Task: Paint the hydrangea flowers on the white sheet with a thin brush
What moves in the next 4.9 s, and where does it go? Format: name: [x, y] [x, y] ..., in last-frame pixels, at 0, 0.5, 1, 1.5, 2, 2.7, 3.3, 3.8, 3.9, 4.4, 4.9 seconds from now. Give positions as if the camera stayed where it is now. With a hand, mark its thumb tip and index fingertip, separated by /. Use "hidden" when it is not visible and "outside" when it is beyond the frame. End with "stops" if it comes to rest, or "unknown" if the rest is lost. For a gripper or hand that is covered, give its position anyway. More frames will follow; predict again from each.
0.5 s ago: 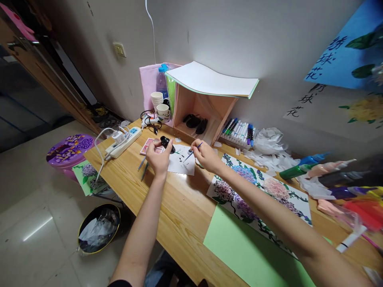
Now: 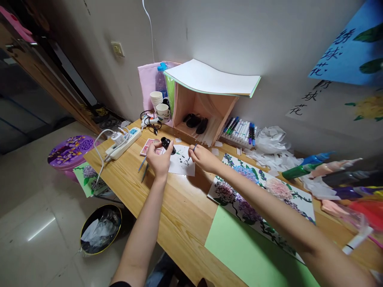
thin blue paintbrush: [193, 152] [203, 144] [197, 136] [192, 138] [191, 138] [195, 141] [194, 140] [195, 141] [196, 142] [197, 144] [197, 148]
small black ink bottle: [166, 143] [169, 145] [171, 147] [180, 153] [180, 153] [186, 155] [188, 156] [189, 156] [189, 156] [192, 159] [193, 160]
small ink bottle cap: [191, 151] [191, 151] [188, 141] [183, 148] [183, 148] [187, 151] [189, 152] [191, 151] [192, 151] [194, 155] [195, 156]
right hand: [190, 149]/[191, 157] [199, 146]/[193, 147] [193, 140]/[189, 144] [188, 144]/[184, 146] [186, 144]/[186, 148] [192, 147]/[192, 153] [192, 149]/[193, 153] [192, 157]/[192, 150] [193, 157]/[192, 150] [195, 163]/[193, 154] [196, 164]/[192, 156]

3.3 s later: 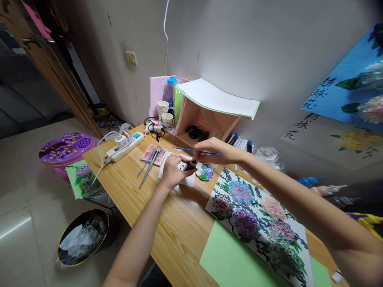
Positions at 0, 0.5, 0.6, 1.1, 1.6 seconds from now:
left hand: [196, 168]/[189, 163] [195, 170]/[191, 165] [195, 171]/[191, 165] [197, 175]/[192, 169] [197, 175]/[193, 170]
right hand: [197, 159]/[198, 163] [196, 167]/[196, 160] [197, 167]/[196, 160] [198, 173]/[197, 165] [199, 174]/[196, 166]

